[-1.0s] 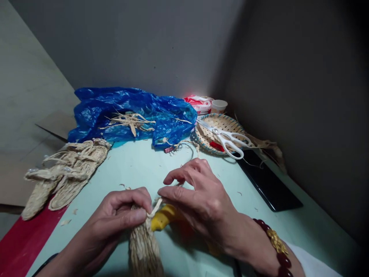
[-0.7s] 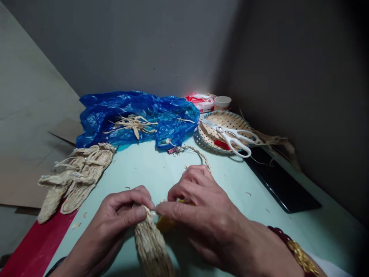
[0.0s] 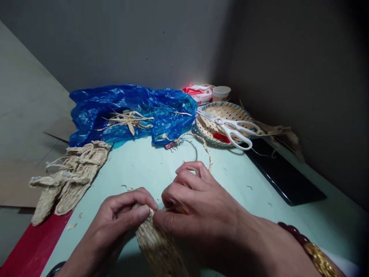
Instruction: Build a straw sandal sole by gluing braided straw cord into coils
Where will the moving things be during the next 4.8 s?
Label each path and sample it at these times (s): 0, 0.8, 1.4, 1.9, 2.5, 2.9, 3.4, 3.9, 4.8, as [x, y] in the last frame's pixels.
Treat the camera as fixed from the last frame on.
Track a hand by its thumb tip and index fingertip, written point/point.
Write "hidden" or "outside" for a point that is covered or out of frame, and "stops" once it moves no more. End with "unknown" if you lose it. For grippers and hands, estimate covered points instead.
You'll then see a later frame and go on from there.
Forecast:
coiled straw sole with braided cord tail: [157, 245] [157, 235] [142, 213] [144, 224] [147, 187] [142, 187] [145, 193] [144, 186] [167, 146]
left hand: [150, 207]/[150, 212] [151, 198]/[150, 203] [134, 185]/[135, 190] [141, 197]/[145, 213] [79, 170]/[114, 160] [136, 203]/[155, 200] unknown
right hand: [167, 203]/[165, 223] [165, 216]/[161, 220] [163, 213]/[161, 214] [159, 216]/[163, 218] [161, 191]/[166, 189] [160, 201]/[162, 193] [154, 221]/[161, 207] [157, 214]/[164, 204] [181, 168]/[188, 166]

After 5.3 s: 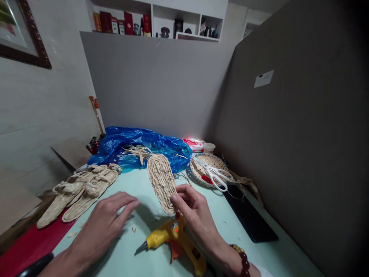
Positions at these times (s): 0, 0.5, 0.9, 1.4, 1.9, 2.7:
coiled straw sole with braided cord tail: [163, 182] [148, 222] [148, 222] [154, 235] [158, 244] [138, 203]
left hand: [141, 203]/[142, 212] [143, 209]/[153, 198] [145, 210]/[152, 213] [144, 223]/[154, 215] [150, 229]/[156, 232] [132, 204]/[141, 196]
right hand: [171, 194]/[172, 199] [159, 221]/[158, 230] [156, 223]/[152, 228] [168, 227]/[160, 224] [171, 213]/[164, 215] [181, 224]/[193, 227]

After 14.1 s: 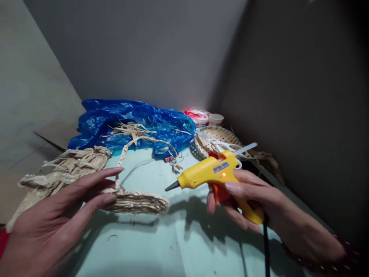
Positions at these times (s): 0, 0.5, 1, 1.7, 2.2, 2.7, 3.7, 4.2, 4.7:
coiled straw sole with braided cord tail: hidden [134, 222] [156, 261] [161, 253] [158, 246] [158, 239] [156, 240] [156, 240] [152, 226]
yellow hot glue gun: [218, 172] [205, 203] [201, 198] stops
pink binder clip: hidden [165, 161] [165, 162] [166, 163] [165, 163] [163, 161] [134, 200] stops
right hand: [220, 184]/[211, 211] [206, 207]/[227, 220] [153, 197]/[158, 203] [172, 221]/[171, 214] [180, 218]/[181, 222] [183, 218]/[187, 225] [190, 225]/[179, 228] [192, 222]/[182, 229] [184, 234]/[173, 217]

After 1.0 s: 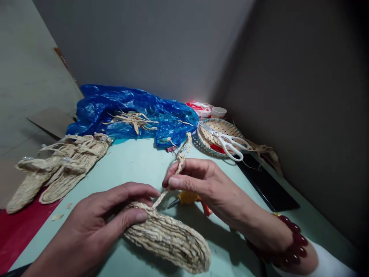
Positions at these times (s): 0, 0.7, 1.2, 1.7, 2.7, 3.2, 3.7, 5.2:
coiled straw sole with braided cord tail: [164, 238] [169, 231] [166, 225] [167, 218] [164, 220] [163, 220] [158, 207] [162, 201]
pink binder clip: [171, 148] [172, 149] [170, 149] [169, 147] [140, 183] stops
left hand: [146, 208]/[150, 196] [155, 205]/[157, 204] [154, 205]/[161, 210] unknown
right hand: [162, 178]/[166, 185] [181, 201]/[178, 197] [187, 200]/[189, 203] [190, 199]/[194, 206] [195, 207]/[186, 209] [198, 205]/[189, 210] [189, 216]/[179, 200] [198, 204]/[187, 181]

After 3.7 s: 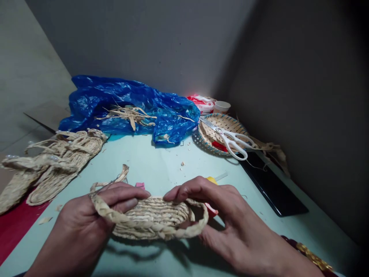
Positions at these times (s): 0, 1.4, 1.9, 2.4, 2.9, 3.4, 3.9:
coiled straw sole with braided cord tail: [151, 216] [155, 212] [138, 216] [157, 212] [157, 224] [161, 227] [161, 233]
right hand: [186, 225]/[175, 208] [196, 215]/[184, 189] [186, 235]/[188, 239] [190, 217]/[183, 219] [183, 211]/[184, 232] [179, 209]/[182, 234] [177, 215]/[185, 241]

